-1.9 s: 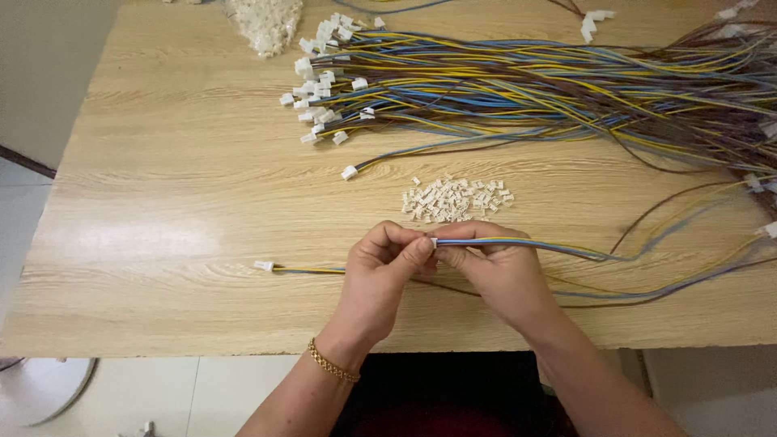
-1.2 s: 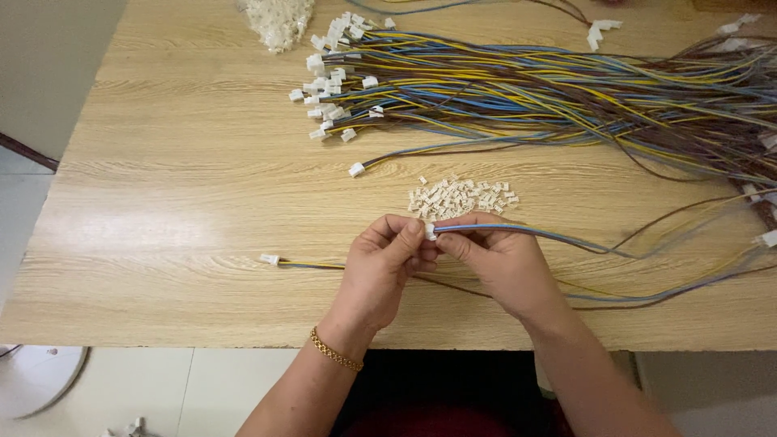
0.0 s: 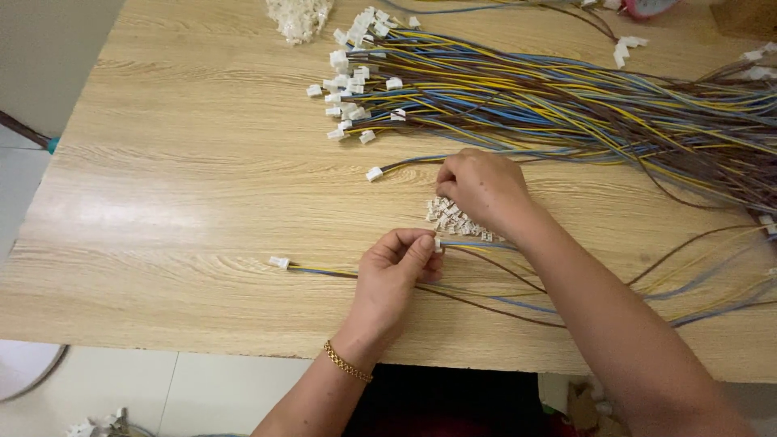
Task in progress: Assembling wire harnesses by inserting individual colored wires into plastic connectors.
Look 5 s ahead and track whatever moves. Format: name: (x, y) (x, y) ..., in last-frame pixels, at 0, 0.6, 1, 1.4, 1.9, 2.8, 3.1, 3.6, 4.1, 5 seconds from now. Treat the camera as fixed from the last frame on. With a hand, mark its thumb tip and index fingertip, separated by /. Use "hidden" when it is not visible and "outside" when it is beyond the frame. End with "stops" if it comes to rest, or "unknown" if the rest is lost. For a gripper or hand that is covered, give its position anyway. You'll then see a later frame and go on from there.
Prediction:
blue, yellow and brown wire harness with white connectors: (601, 289) (621, 282) (638, 293) (647, 295) (636, 288) (641, 286) (639, 287) (636, 289) (636, 287) (640, 283)
left hand: (426, 239)/(434, 238) (434, 222)/(442, 228) (466, 236)/(464, 237) (452, 230)/(457, 240) (467, 238)/(464, 239) (474, 249)/(478, 255) (468, 247)/(473, 256) (466, 248)/(473, 256) (476, 256)/(478, 261) (464, 277)/(467, 281)
right hand: (437, 188)/(442, 185) (512, 299)/(512, 288) (501, 277)/(502, 257) (520, 252)/(520, 235) (494, 274)/(481, 266) (495, 264)/(481, 250) (495, 262)/(485, 256) (495, 265)/(485, 256) (494, 271)/(482, 257) (493, 312)/(485, 295)

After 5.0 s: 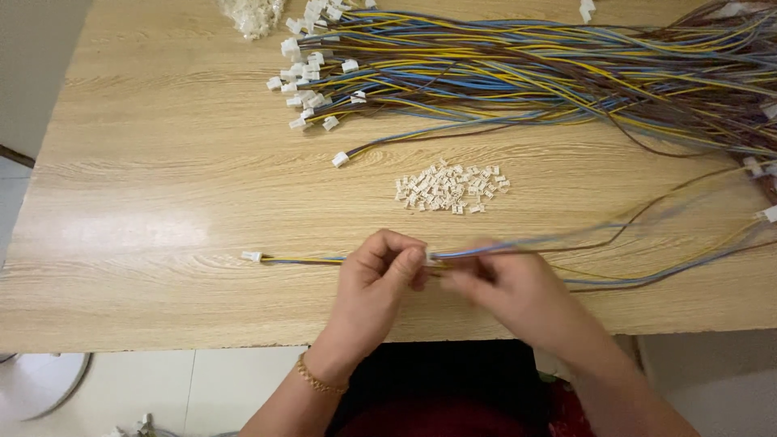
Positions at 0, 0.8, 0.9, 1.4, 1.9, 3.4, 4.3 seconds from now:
blue, yellow and brown wire harness with white connectors: (595, 239) (518, 252) stops
blue, yellow and brown wire harness with white connectors: (541, 120) (541, 120) (541, 120) (552, 113) (571, 114) (565, 119) (562, 112)
left hand: (417, 251)/(423, 255) (274, 244)/(261, 225) (300, 221)/(282, 187) (334, 155)/(324, 151) (355, 182)/(362, 165) (385, 200)/(392, 187) (395, 206)/(400, 195)
right hand: (450, 284)/(443, 268) (558, 263)/(556, 238) (557, 232)/(557, 218) (507, 171)/(509, 165) (501, 178)/(502, 174) (421, 201)/(415, 194) (409, 211)/(404, 194)

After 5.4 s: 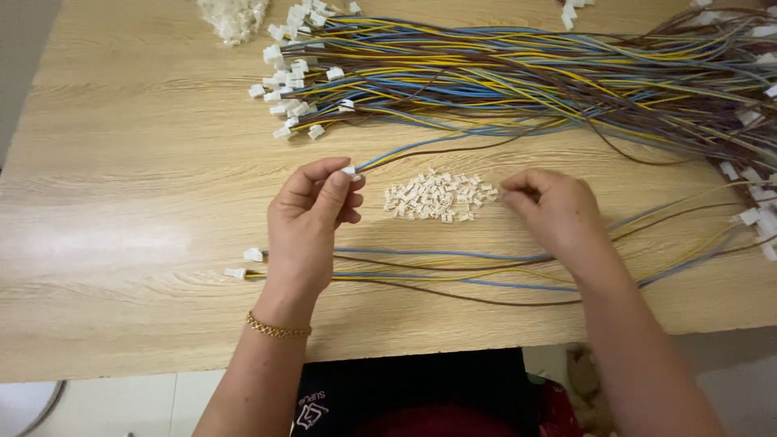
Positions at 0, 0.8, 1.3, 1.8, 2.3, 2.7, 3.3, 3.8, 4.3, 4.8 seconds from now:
small white plastic retainer clip: (500, 192) (472, 198) (432, 213) (464, 202) (451, 210) (463, 194) (438, 181) (413, 202) hidden hidden
left hand: (342, 176)/(348, 164) (361, 197)/(366, 183) (375, 201)/(385, 188) (371, 199)/(379, 193) (369, 196)/(377, 190) (381, 202)/(387, 197) (385, 207)/(392, 201) (372, 197)/(376, 190) (393, 207)/(396, 199) (388, 209)/(393, 196)
right hand: (503, 197)/(505, 188) (485, 200)/(477, 193) (443, 211)/(427, 203) (468, 211)/(457, 189) (451, 216)/(444, 201) (466, 197)/(461, 179) (444, 188)/(437, 172) (416, 207)/(406, 195) (409, 209)/(401, 194) (414, 214)/(406, 205)

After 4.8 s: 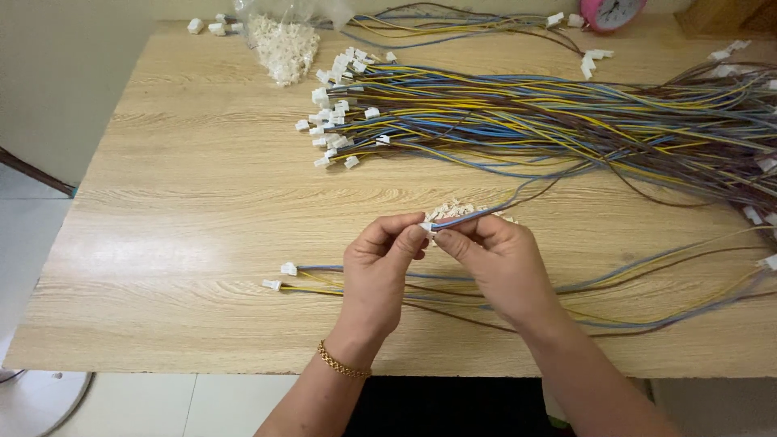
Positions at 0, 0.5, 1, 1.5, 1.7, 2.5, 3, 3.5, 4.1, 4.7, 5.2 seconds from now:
blue, yellow and brown wire harness with white connectors: (577, 168) (582, 167) (555, 179) (560, 177) (541, 173) (554, 178) stops
small white plastic retainer clip: hidden hidden hidden hidden hidden (501, 227) (536, 202) (538, 206) (443, 202) (441, 199) (448, 196)
left hand: (419, 230)/(423, 219) (431, 243)/(434, 231) (351, 200)/(355, 189) (321, 200)/(320, 193) (329, 205)/(327, 201) (381, 150)/(377, 139) (382, 164)/(380, 143) (388, 125)/(392, 122) (400, 183)/(414, 174) (401, 190)/(412, 177) (403, 184)/(418, 177)
right hand: (443, 236)/(436, 227) (449, 244)/(443, 236) (547, 195)/(545, 183) (569, 191)/(560, 172) (566, 197)/(557, 164) (505, 229)/(503, 220) (544, 203)/(540, 198) (541, 211)/(537, 201) (451, 208)/(443, 194) (443, 208)/(437, 192) (454, 203)/(445, 190)

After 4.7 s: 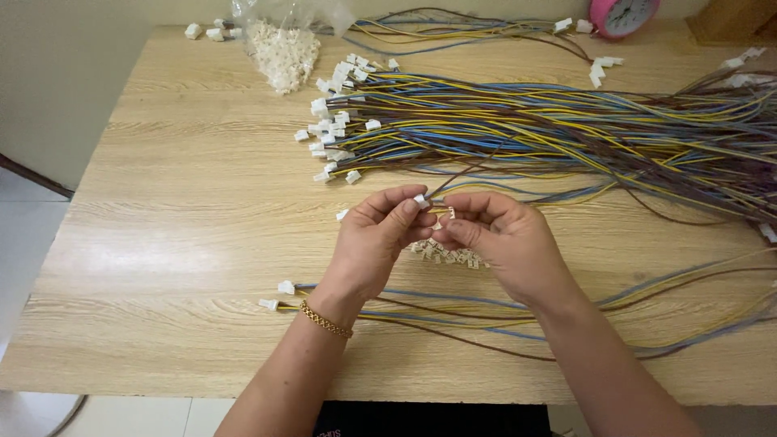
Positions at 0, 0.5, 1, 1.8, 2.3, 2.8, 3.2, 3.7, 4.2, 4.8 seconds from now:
blue, yellow and brown wire harness with white connectors: (571, 177) (575, 175) (577, 174) (575, 177) (576, 176) (586, 175) stops
left hand: (411, 203)/(421, 189) (413, 197)/(428, 190) (414, 196)/(428, 190) (413, 195)/(430, 192) (428, 196)/(437, 199) (441, 207)/(448, 204) (438, 206)/(448, 205) (438, 211)/(442, 204) (440, 211)/(442, 210) (436, 202)/(444, 201)
right hand: (454, 222)/(448, 206) (465, 217)/(456, 203) (478, 217)/(464, 205) (479, 217)/(467, 203) (459, 234)/(455, 219) (456, 213)/(448, 205) (455, 217)/(446, 208) (457, 218)/(456, 217) (464, 215)/(460, 218) (464, 207)/(459, 211)

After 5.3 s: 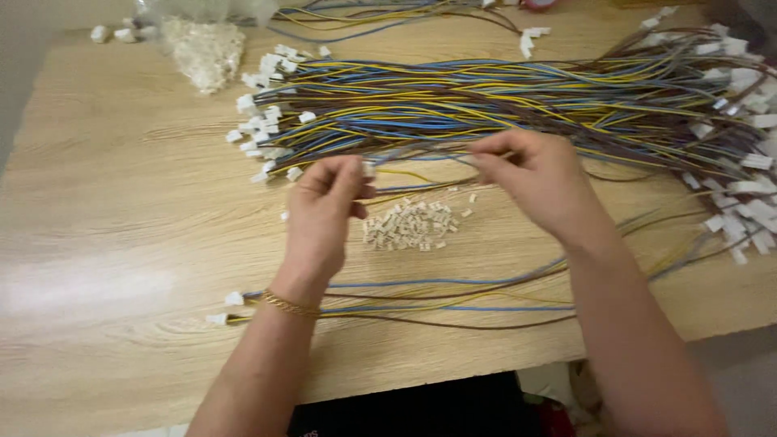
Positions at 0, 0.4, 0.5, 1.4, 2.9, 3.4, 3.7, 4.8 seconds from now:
small white plastic retainer clip: (472, 198) (473, 194) (468, 194) (409, 206) hidden hidden hidden hidden
left hand: (357, 165)/(366, 168) (332, 169)/(341, 172) (333, 170)/(341, 174) (344, 176)/(358, 175) (377, 193)/(386, 189) stops
right hand: (473, 168)/(467, 161) (479, 199)/(478, 188) (473, 200)/(472, 190) (422, 204)/(405, 203) (400, 200)/(393, 195) (400, 195)/(395, 197) (404, 195)/(398, 198) (397, 200)/(392, 202)

